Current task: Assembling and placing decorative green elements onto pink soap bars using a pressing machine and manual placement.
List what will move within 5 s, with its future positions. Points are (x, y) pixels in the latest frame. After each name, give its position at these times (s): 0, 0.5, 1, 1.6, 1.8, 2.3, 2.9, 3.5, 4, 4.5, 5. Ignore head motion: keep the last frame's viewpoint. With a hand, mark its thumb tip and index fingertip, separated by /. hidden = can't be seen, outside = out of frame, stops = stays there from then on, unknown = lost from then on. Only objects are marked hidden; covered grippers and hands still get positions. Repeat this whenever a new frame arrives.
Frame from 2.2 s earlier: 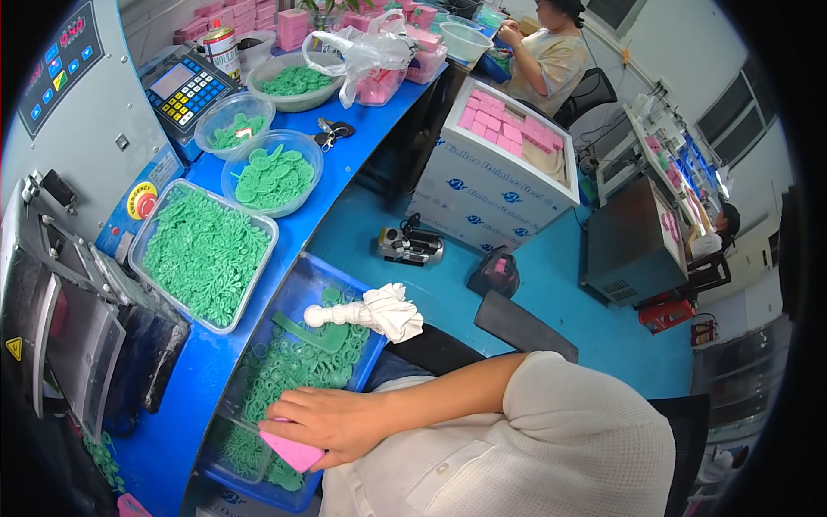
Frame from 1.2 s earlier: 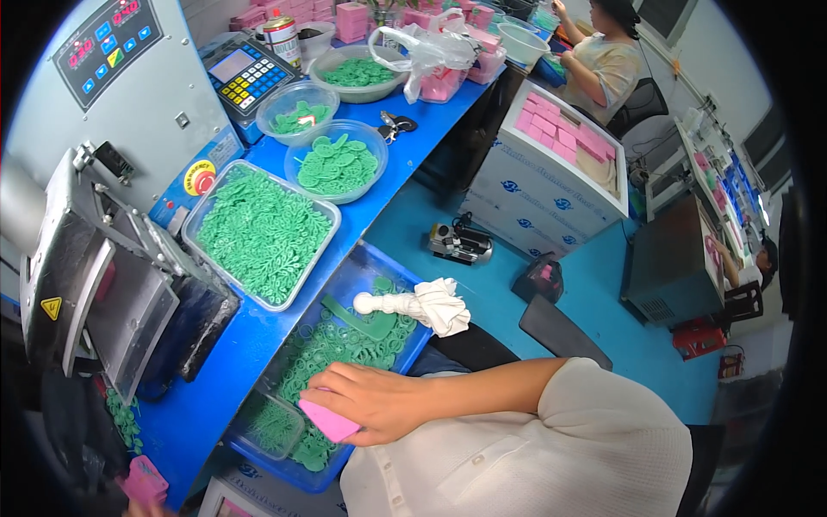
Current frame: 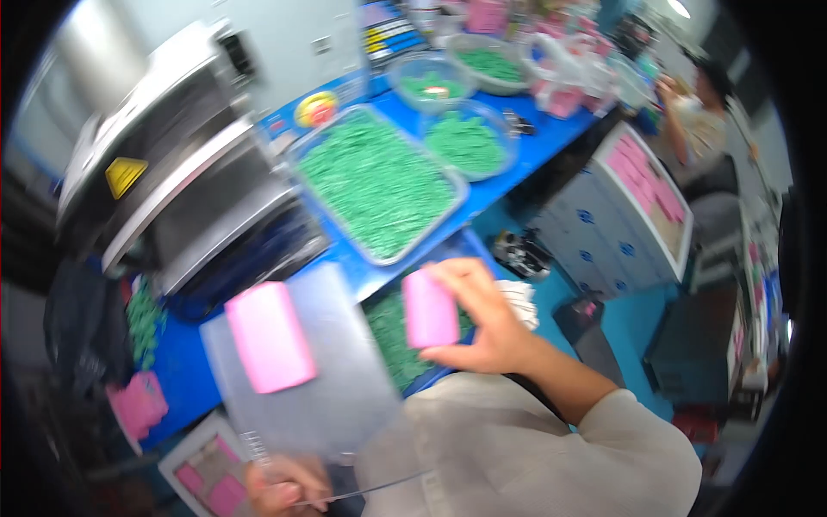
pink rubber mold: (430, 308) (320, 365) (356, 407) (370, 423) (365, 418) (338, 358) (235, 246) (213, 225) hidden hidden hidden
pink rubber mold: (271, 336) (269, 324) (269, 324) (269, 324) (269, 324) (269, 324) hidden hidden hidden (228, 459) (220, 456)
clear plastic plate: (310, 385) (336, 382) (365, 413) (375, 428) (371, 425) (347, 404) (261, 342) (236, 305) (218, 243) stops
left hand: (284, 484)/(319, 486) (323, 449)/(345, 445) (386, 480)/(394, 467) (395, 483)/(399, 461) (394, 483)/(399, 466) (363, 492)/(375, 483) (288, 438)/(323, 428) (245, 398)/(295, 387) (337, 298)/(293, 293) (238, 462)/(216, 450) (208, 457)/(196, 457)
right hand: (426, 357)/(427, 271) (344, 407)/(302, 336) (385, 436)/(343, 381) (392, 441)/(362, 401) (392, 441)/(356, 393) (390, 457)/(332, 344) (405, 412)/(375, 346) (363, 364)/(328, 298) (336, 200)/(295, 202) (356, 180)/(315, 172) (403, 156)/(350, 146)

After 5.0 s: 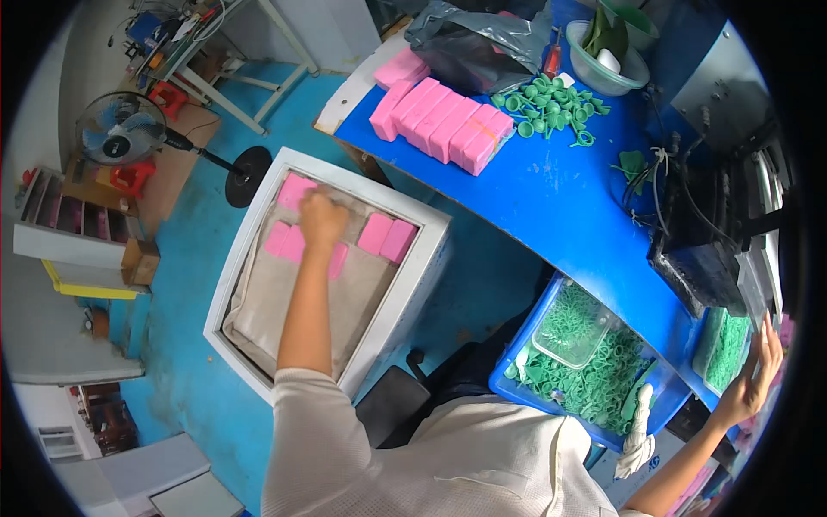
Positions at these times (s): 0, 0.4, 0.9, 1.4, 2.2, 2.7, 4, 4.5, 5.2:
pink rubber mold: (304, 193) (307, 194) (328, 211) (666, 405) (670, 421) (645, 387) (639, 353) (629, 360) (620, 396)
green wax leaf: hidden hidden hidden hidden hidden (622, 396) (622, 398) (621, 384) (745, 307)
left hand: (341, 208)/(329, 191) (318, 205)/(290, 193) (344, 225)/(326, 211) (621, 425)/(639, 381) (608, 441)/(661, 412) (603, 423)/(631, 373) (620, 398)/(624, 341) (608, 390)/(619, 355) (598, 371)/(602, 378)
right hand: (752, 356)/(763, 327) (747, 335)/(756, 313) (726, 351)/(742, 338) (632, 417)/(647, 404) (661, 416)/(665, 402) (623, 426)/(635, 414) (631, 413)/(624, 410) (624, 398)/(627, 399) (742, 314)/(744, 323)

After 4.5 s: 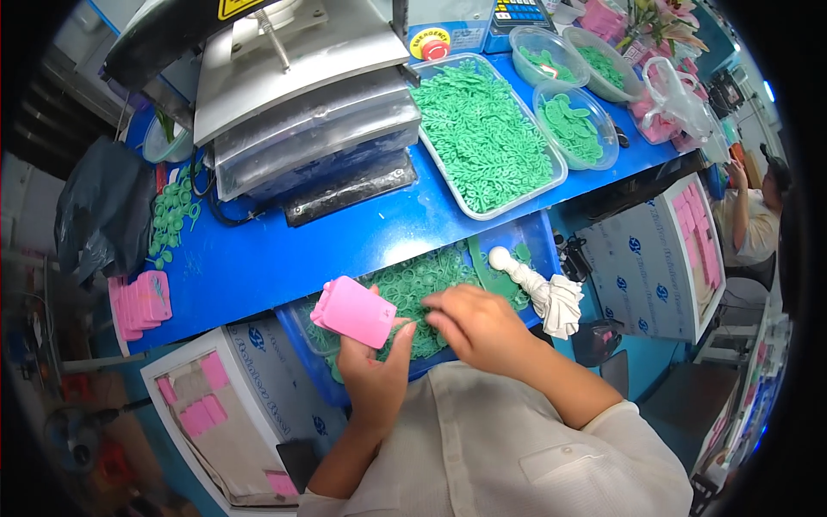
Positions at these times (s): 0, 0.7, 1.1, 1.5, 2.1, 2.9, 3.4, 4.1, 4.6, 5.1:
pink rubber mold: (354, 311) (381, 340) (380, 329) (349, 354) (319, 342) (315, 326) (356, 320) (356, 354) (350, 363) (348, 350)
white cloth powder pouch: (539, 287) (539, 287) (539, 287) (539, 287) (521, 278) (405, 362) (427, 350) (562, 303) stops
green wax leaf: (416, 310) (481, 89) hidden hidden hidden hidden hidden hidden hidden hidden
left hand: (406, 328)/(375, 299) (351, 341)/(391, 326) (396, 346)/(351, 289) (283, 326)/(295, 280) (233, 327)/(317, 315) (238, 310)/(319, 297) (282, 293)/(353, 296) (288, 326)/(349, 329) (293, 334)/(350, 338) (278, 311)/(356, 324)
right hand: (436, 314)/(445, 309) (485, 97)/(504, 98) (403, 338)/(408, 366) (379, 395)/(374, 402) (537, 308)/(544, 286) (474, 379)/(445, 354) (464, 356)/(434, 350) (520, 113)/(522, 92) (485, 76)/(494, 69) (425, 385)/(399, 372)

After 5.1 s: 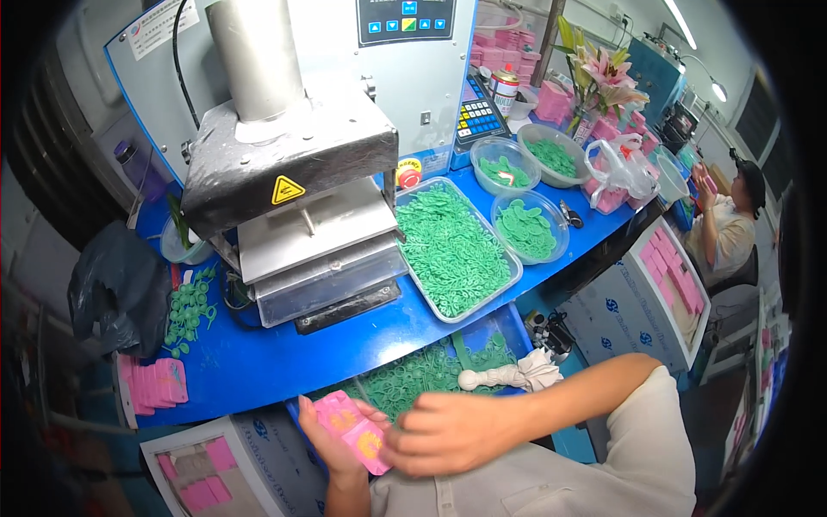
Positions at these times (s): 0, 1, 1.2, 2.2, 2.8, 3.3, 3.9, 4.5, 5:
pink rubber mold: hidden hidden hidden (381, 355) (377, 337) stops
pink rubber mold: (354, 432) (390, 425) (408, 418) (412, 444) (413, 411) (428, 442) (402, 414) (317, 298) (320, 238)
clear plastic plate: (331, 280) (331, 280) (331, 280) (387, 397) (407, 434) (412, 455) (396, 441) (364, 362) (347, 302)
left hand: (293, 402)/(359, 411) (382, 412)/(379, 409) (370, 386)/(378, 383) (378, 470)/(399, 468) (408, 501)/(423, 492) (420, 511)/(431, 489) (412, 516)/(422, 503) (333, 490)/(371, 468) (345, 395)/(354, 371)
right hand: (420, 451)/(398, 442) (401, 439)/(385, 397) (410, 443)/(399, 383) (430, 468)/(395, 405) (423, 450)/(408, 376) (438, 470)/(434, 423) (418, 456)/(402, 377) (454, 472)/(426, 420) (397, 364)/(380, 319)

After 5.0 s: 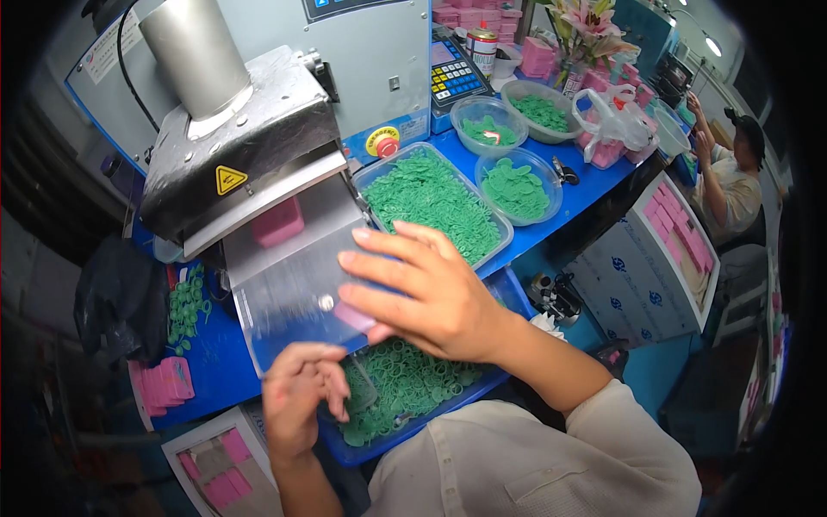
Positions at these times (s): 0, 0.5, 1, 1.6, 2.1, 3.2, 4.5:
pink rubber mold: (354, 314) (263, 413) (225, 452) stops
pink rubber mold: (189, 467) (189, 467) (189, 467) (189, 467) (189, 456) (282, 425) (375, 356)
clear plastic plate: (308, 282) (288, 244) stops
left hand: (322, 377)/(335, 351) (388, 314)/(361, 300) (239, 454)/(220, 439) (228, 449)/(216, 439) (203, 455)/(187, 461) (313, 428)/(267, 417) (421, 394)/(376, 329)
right hand: (370, 342)/(345, 296) (370, 225)/(360, 217) (398, 206)/(386, 194) (415, 186)/(401, 171) unknown

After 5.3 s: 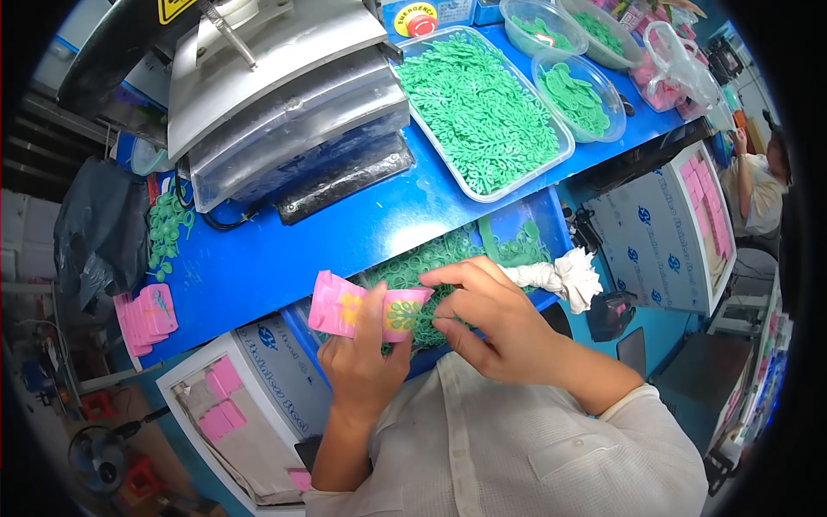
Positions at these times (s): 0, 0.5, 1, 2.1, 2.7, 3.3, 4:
pink rubber mold: (370, 310) (287, 307) (359, 334) (376, 348) (356, 344) (278, 341) (255, 361)
white cloth powder pouch: (556, 277) (556, 277) (556, 277) (556, 277) (556, 277) (526, 274) (413, 348)
green wax leaf: (403, 314) (420, 320) (437, 301) (487, 59) hidden hidden hidden
left hand: (399, 321)/(380, 287) (395, 349)/(326, 275) (422, 330)/(396, 305) (377, 378)/(398, 328) (322, 326)/(263, 270) (224, 319)/(312, 291) (221, 360)/(297, 296)
right hand: (444, 328)/(447, 318) (454, 326)/(453, 314) (445, 306)/(455, 304) (499, 82)/(502, 65) (411, 376)/(398, 380) (546, 291)/(550, 263) (427, 372)/(415, 322)

